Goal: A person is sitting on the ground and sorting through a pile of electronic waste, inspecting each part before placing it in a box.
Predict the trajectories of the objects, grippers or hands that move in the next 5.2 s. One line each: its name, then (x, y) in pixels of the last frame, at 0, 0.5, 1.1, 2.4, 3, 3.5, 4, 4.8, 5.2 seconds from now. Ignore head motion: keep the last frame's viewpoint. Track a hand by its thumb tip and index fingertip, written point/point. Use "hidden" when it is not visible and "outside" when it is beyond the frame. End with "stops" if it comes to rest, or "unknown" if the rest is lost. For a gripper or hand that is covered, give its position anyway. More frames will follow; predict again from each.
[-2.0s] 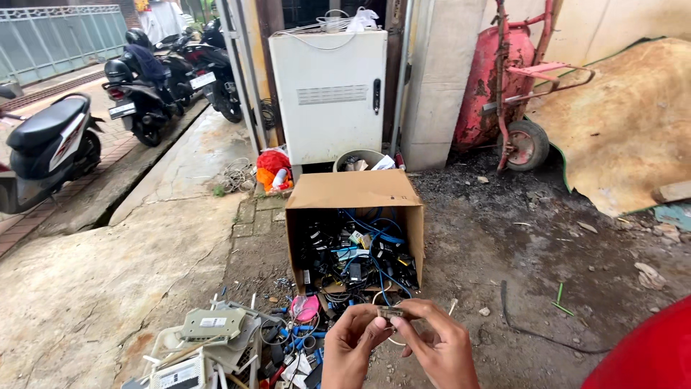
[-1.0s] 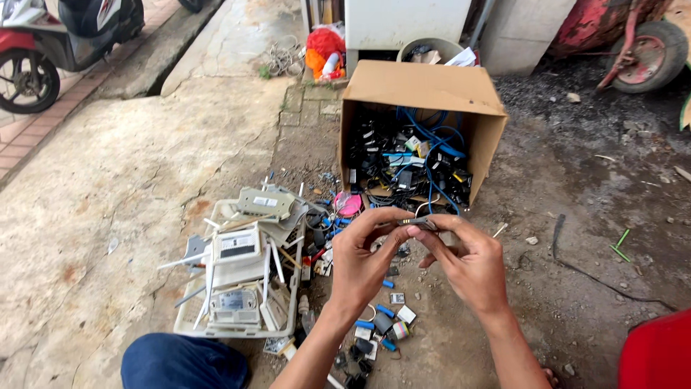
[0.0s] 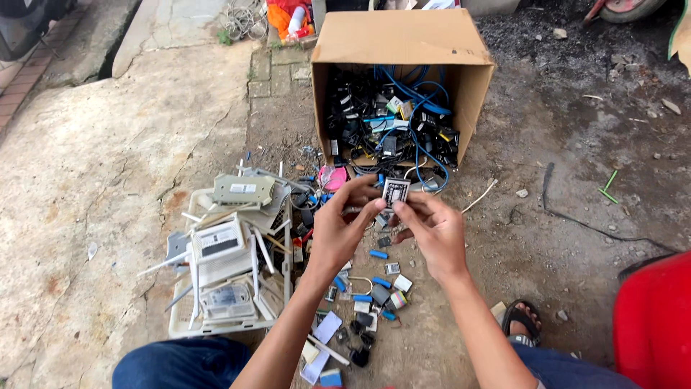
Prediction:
phone battery with black-and-white label: (395, 192) (397, 165) (398, 108) (406, 115) stops
long black phone battery: hidden hidden (345, 240) (345, 240) (338, 238) (352, 225) (394, 220) (406, 210) (412, 211)
looped gray cable: (304, 196) (304, 196) (304, 196) (304, 196) (318, 206) hidden hidden hidden hidden
left hand: (384, 202)/(374, 177) (374, 177)/(373, 168) (328, 184)/(325, 178) (320, 299)/(320, 294) (317, 285)/(321, 282) (337, 229)/(339, 228) (362, 225)/(375, 221) (368, 209)/(375, 195) (375, 215)/(375, 194)
right hand: (396, 204)/(396, 196) (398, 169)/(397, 167) (402, 113)/(403, 112) (308, 235)/(316, 232) (330, 235)/(335, 234) (370, 223)/(373, 217) (425, 225)/(418, 216) (435, 216)/(432, 207) (444, 215)/(437, 203)

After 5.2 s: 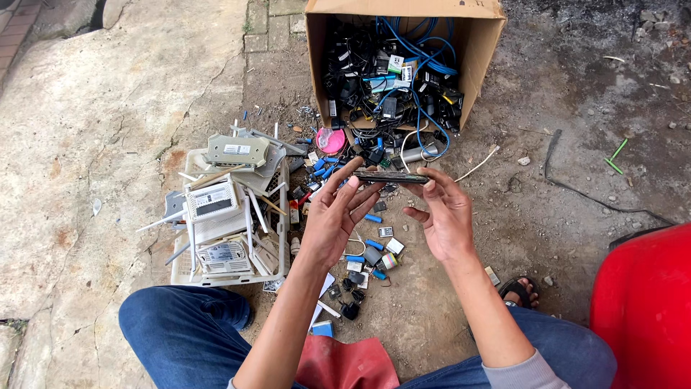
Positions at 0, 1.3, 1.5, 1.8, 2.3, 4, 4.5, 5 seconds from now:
long black phone battery: (392, 177) (386, 167) (388, 165) (394, 152) (408, 101) (396, 55) stops
swollen black-and-silver square battery: hidden hidden hidden hidden hidden (304, 199) (315, 205) (357, 180)
looped gray cable: hidden hidden hidden hidden hidden (331, 201) (336, 240) (336, 240)
left hand: (356, 180)/(360, 159) (351, 181)/(350, 152) (355, 177)/(354, 149) (363, 163)/(363, 138) (384, 104)/(384, 100) unknown
right hand: (428, 182)/(423, 169) (418, 184)/(415, 170) (420, 180)/(415, 169) (424, 167)/(420, 160) (426, 116)/(423, 115) (294, 207)/(303, 198) (311, 206)/(317, 205) (361, 177)/(365, 176)

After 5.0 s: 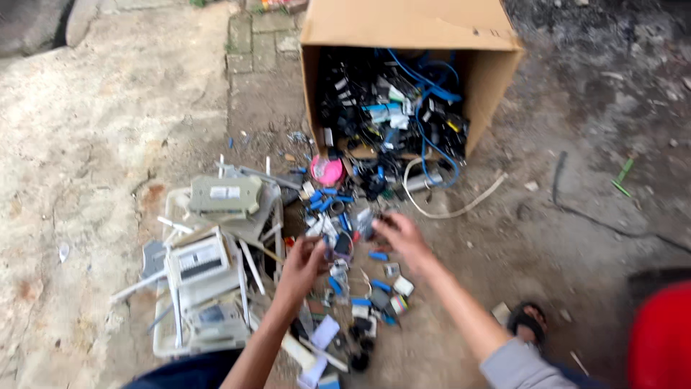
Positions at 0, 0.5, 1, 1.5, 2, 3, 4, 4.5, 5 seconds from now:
swollen black-and-silver square battery: (367, 224) (434, 252) (423, 260) (419, 261) (422, 267) (434, 258) (423, 193) (412, 124) hidden
left hand: (326, 244)/(326, 240) (418, 252)/(417, 242) (407, 255)/(409, 240) (409, 263)/(407, 235) (415, 278)/(407, 259) (423, 276)/(415, 244) unknown
right hand: (372, 222)/(375, 217) (454, 262)/(444, 247) (441, 273)/(432, 263) (442, 268)/(434, 259) (445, 265)/(437, 256) (445, 277)/(442, 261) (428, 205)/(424, 196) (416, 130)/(415, 127) (417, 112)/(412, 112)

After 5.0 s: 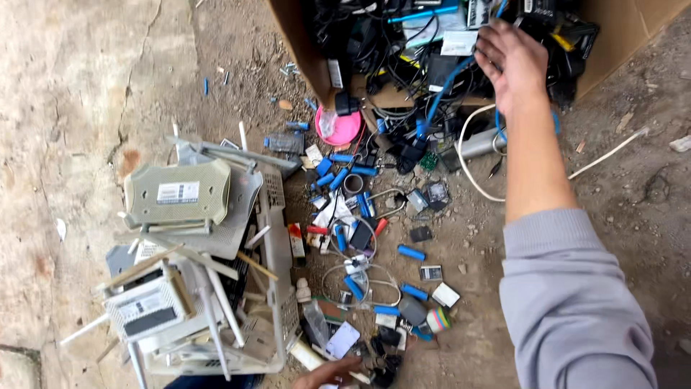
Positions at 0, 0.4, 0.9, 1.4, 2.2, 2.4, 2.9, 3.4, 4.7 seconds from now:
small gray-labeled battery with white back: (431, 273) (431, 273) (431, 273) (431, 273) (432, 266) (434, 269) (425, 383) outside outside
left hand: (350, 381)/(359, 362) (299, 366)/(309, 332) (264, 374)/(273, 333) (265, 371)/(273, 332) (272, 358)/(279, 324) (272, 360)/(277, 326) (371, 362)/(374, 325) outside outside
right hand: (501, 22)/(490, 21) (444, 220)/(442, 218) (414, 303)/(416, 300) (432, 298)/(441, 287) (443, 274)/(445, 257) (437, 270)/(445, 260) (431, 355)/(427, 325) outside outside

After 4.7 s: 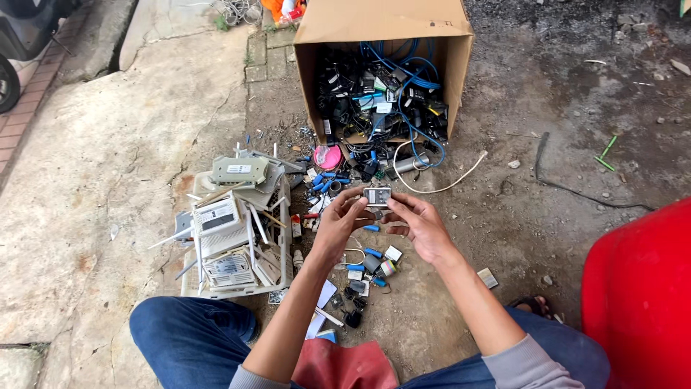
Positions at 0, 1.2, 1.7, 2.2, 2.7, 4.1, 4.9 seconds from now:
small gray-labeled battery with white back: (377, 197) (381, 202) (379, 193) (376, 193) (371, 197) (366, 111) hidden
left hand: (366, 201)/(366, 189) (372, 198)/(381, 204) (372, 198)/(373, 191) (369, 196)/(370, 182) (366, 199)/(369, 188) (316, 262)/(319, 261) (311, 262)/(313, 259)
right hand: (390, 204)/(386, 197) (386, 205)/(385, 196) (391, 205)/(387, 189) (385, 207)/(385, 193) (384, 207)/(380, 193) (382, 129)/(383, 129) (352, 210)/(349, 207)

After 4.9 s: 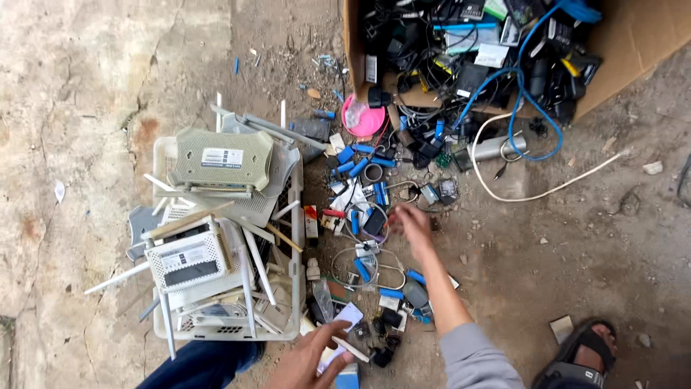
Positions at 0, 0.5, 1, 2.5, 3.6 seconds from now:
small white phone battery: (337, 142) (337, 142) (338, 147) outside outside
left hand: (352, 349)/(351, 325) (333, 319)/(333, 305) (321, 330)/(319, 314) outside outside
right hand: (396, 208)/(392, 202) (344, 159)/(346, 154) (345, 149)/(348, 145) outside/(555, 369) outside/(596, 373)

